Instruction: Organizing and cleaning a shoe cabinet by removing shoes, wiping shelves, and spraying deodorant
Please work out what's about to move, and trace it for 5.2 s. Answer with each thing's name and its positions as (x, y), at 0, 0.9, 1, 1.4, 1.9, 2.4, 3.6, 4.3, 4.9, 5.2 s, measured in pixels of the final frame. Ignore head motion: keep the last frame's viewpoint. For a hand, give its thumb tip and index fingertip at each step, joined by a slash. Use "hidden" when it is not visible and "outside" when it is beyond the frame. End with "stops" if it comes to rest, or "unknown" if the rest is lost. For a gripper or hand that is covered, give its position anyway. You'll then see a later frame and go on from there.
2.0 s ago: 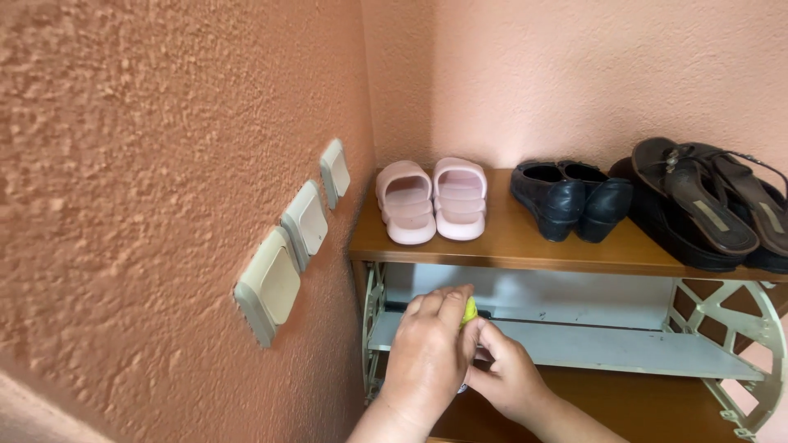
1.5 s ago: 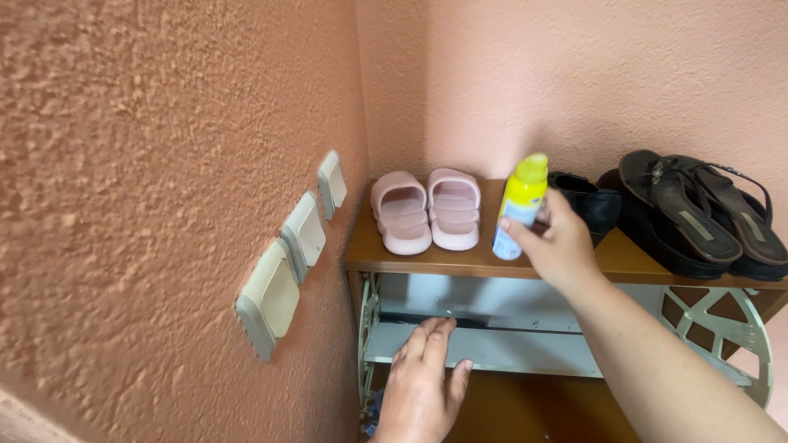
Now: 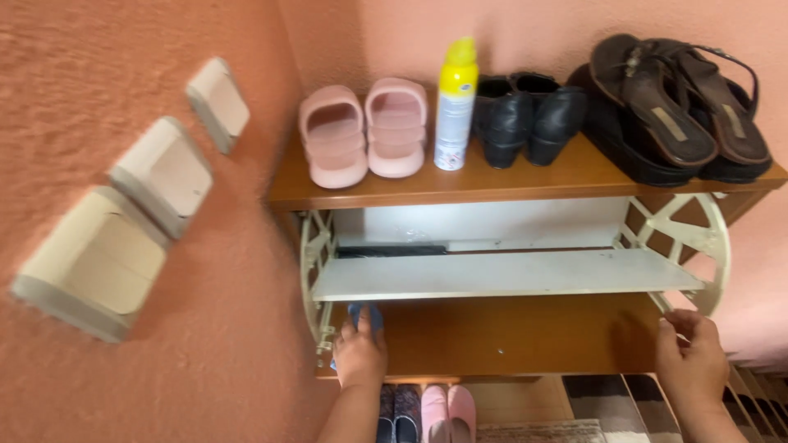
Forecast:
blue cleaning cloth: (363, 317) (637, 315) (669, 325) (587, 328) (375, 314) (459, 317) (685, 314) (695, 251) (607, 261) (500, 260)
left hand: (382, 333)/(365, 308) (655, 333)/(625, 304) (683, 345)/(657, 316) (585, 347)/(574, 322) (388, 327)/(367, 309) (488, 292)/(469, 287) (684, 343)/(670, 320) (693, 283)/(681, 241) (605, 271)/(595, 255) (503, 274)/(502, 258)
right hand: (664, 324)/(672, 315) (698, 366)/(686, 357) (702, 363)/(687, 354) (678, 325)/(676, 326) (665, 331)/(669, 329) (673, 329)/(673, 327) (690, 319)/(676, 313) (669, 332)/(665, 329) (664, 330)/(663, 324) (666, 328)/(675, 331)

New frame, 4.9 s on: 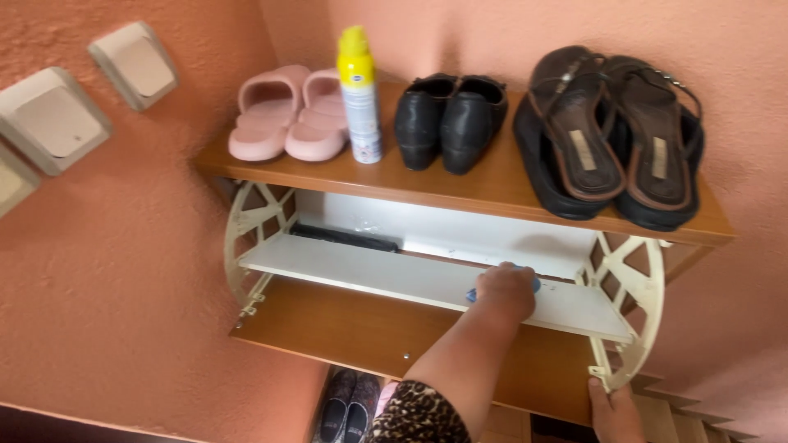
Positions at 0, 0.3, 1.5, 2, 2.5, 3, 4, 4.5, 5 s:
blue cleaning cloth: (517, 285) (415, 262) (307, 250) (451, 278) (585, 299) (539, 283) (305, 234) (286, 253) (263, 275)
left hand: (524, 297)/(525, 279) (418, 278)/(428, 262) (305, 267)/(318, 255) (460, 306)/(461, 277) (606, 333)/(605, 291) (530, 294)/(533, 278) (289, 254)/(302, 236) (282, 246)/(290, 233) (260, 254)/(270, 241)
right hand: (594, 377)/(602, 370) (594, 374)/(608, 381) (584, 365)/(598, 328) (591, 367)/(594, 329) (603, 372)/(602, 332) (603, 365)/(603, 329) unknown

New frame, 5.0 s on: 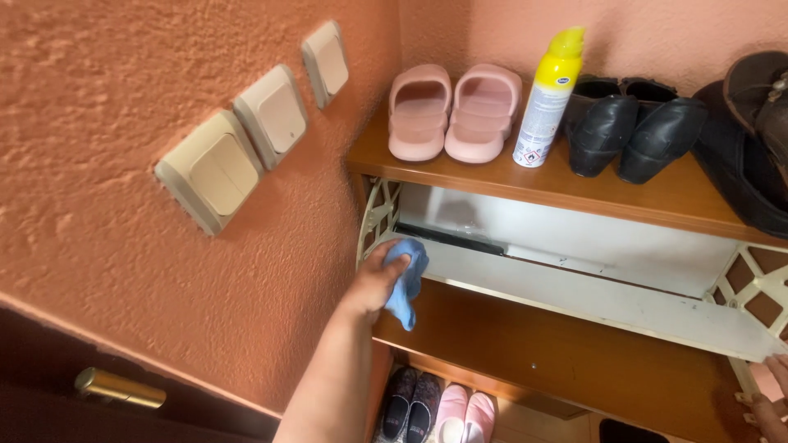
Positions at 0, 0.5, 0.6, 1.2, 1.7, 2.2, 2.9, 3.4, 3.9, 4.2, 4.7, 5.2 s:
blue cleaning cloth: (405, 278) (377, 307) (376, 297) (395, 214) (384, 126) (399, 116) (387, 147) stops
dark strappy sandal: (760, 98) (760, 98) (760, 98) (760, 98) (760, 98) (760, 98) (760, 98) outside outside outside (653, 352) (615, 437)
dark strappy sandal: outside outside outside outside outside outside outside outside outside outside (727, 363) (656, 440)
left hand: (407, 257)/(409, 244) (362, 287)/(367, 269) (354, 276)/(366, 256) (387, 201)/(374, 173) (378, 142)/(372, 121) (404, 123)/(385, 118) (542, 188)/(534, 151) outside/(771, 164) outside/(759, 146) outside/(761, 172) outside/(619, 367) outside/(591, 435)
right hand: (755, 388)/(766, 359) (747, 382)/(768, 347) (739, 372)/(764, 343) (570, 311)/(565, 275) (594, 344)/(595, 311) (611, 371)/(615, 340) (771, 352)/(779, 322) outside outside outside outside/(743, 423) outside

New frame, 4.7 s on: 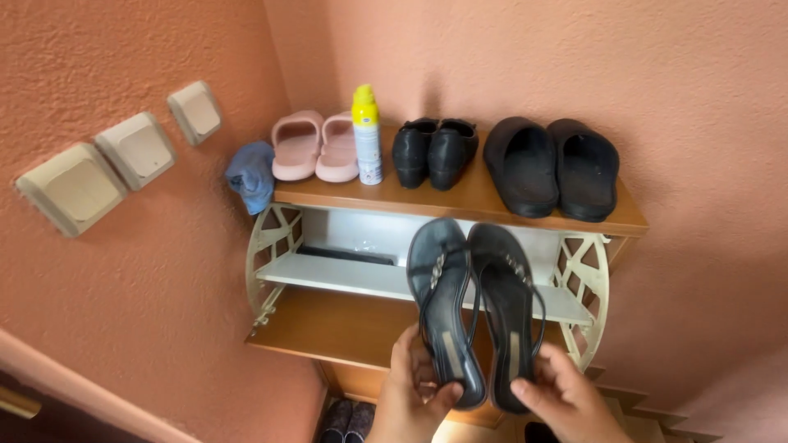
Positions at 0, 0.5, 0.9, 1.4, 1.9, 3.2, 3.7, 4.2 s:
dark strappy sandal: (445, 310) (444, 392) (488, 369) (505, 348) (507, 341) (482, 321) stops
dark strappy sandal: (506, 315) (495, 398) (536, 380) (550, 352) (548, 343) (500, 347) stops
left hand: (460, 386)/(420, 324) outside/(432, 397) (487, 405)/(478, 371) (501, 372)/(497, 348) (501, 352)/(495, 337) outside outside outside
right hand: (514, 386)/(511, 356) (504, 441)/(501, 426) (541, 413)/(541, 407) (554, 375)/(564, 365) (554, 359)/(557, 347) outside outside outside

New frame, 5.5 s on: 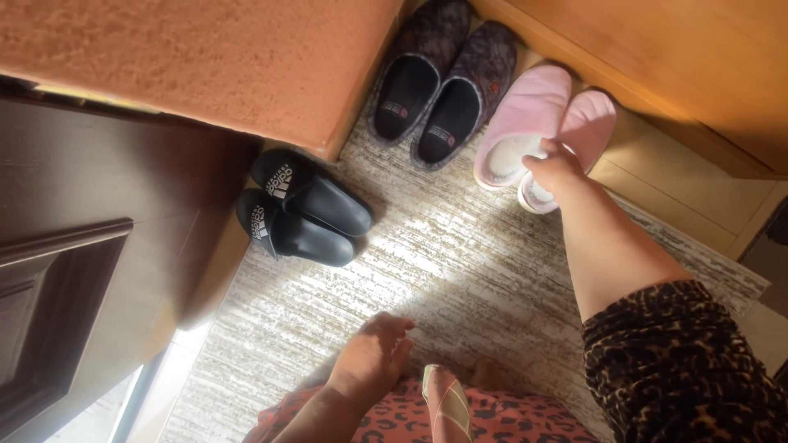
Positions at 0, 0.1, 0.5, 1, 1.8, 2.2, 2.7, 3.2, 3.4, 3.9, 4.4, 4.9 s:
pink fabric slipper: (521, 127) (514, 137) (461, 228) (466, 345) hidden hidden hidden hidden hidden hidden hidden hidden
pink fabric slipper: (576, 143) (570, 142) (512, 228) (569, 346) hidden hidden hidden hidden hidden hidden hidden hidden
left hand: (407, 343)/(409, 326) (406, 336)/(409, 320) (433, 347)/(401, 302) outside unknown
right hand: (526, 158)/(543, 142) (523, 165)/(535, 151) (477, 269)/(492, 247) outside/(552, 391) unknown

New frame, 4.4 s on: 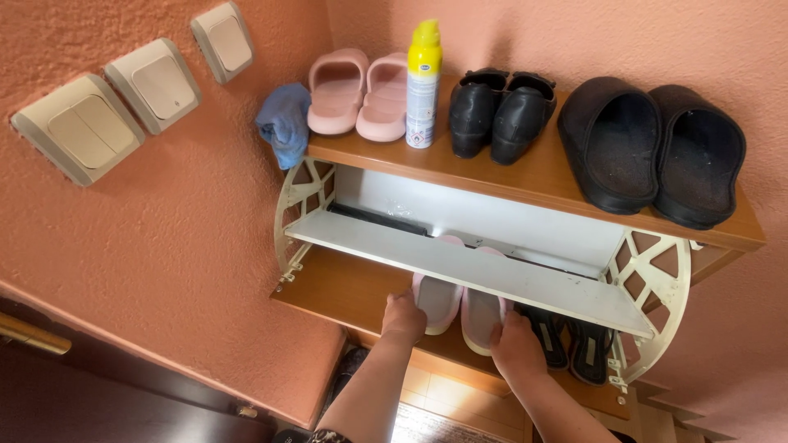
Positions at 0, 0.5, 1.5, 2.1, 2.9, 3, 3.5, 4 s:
black rubber clog: (609, 144) (609, 144) (611, 146) (619, 275) (541, 333) (540, 319) (547, 284) (552, 277)
black rubber clog: (696, 155) (696, 155) (691, 165) (733, 303) (633, 356) (622, 339) (609, 302) (612, 294)
left hand: (411, 315)/(414, 301) (438, 314)/(425, 290) (613, 191)/(570, 156) (637, 350)/(560, 274) (558, 384)/(506, 325) (555, 362)/(507, 314) (559, 307)/(518, 282) (565, 298)/(521, 275)
right hand: (500, 325)/(504, 324) (487, 346)/(504, 312) (706, 209)/(709, 190) (766, 388)/(783, 355) (656, 412)/(665, 389) (647, 387)/(651, 367) (628, 329)/(628, 316) (631, 316)/(626, 309)

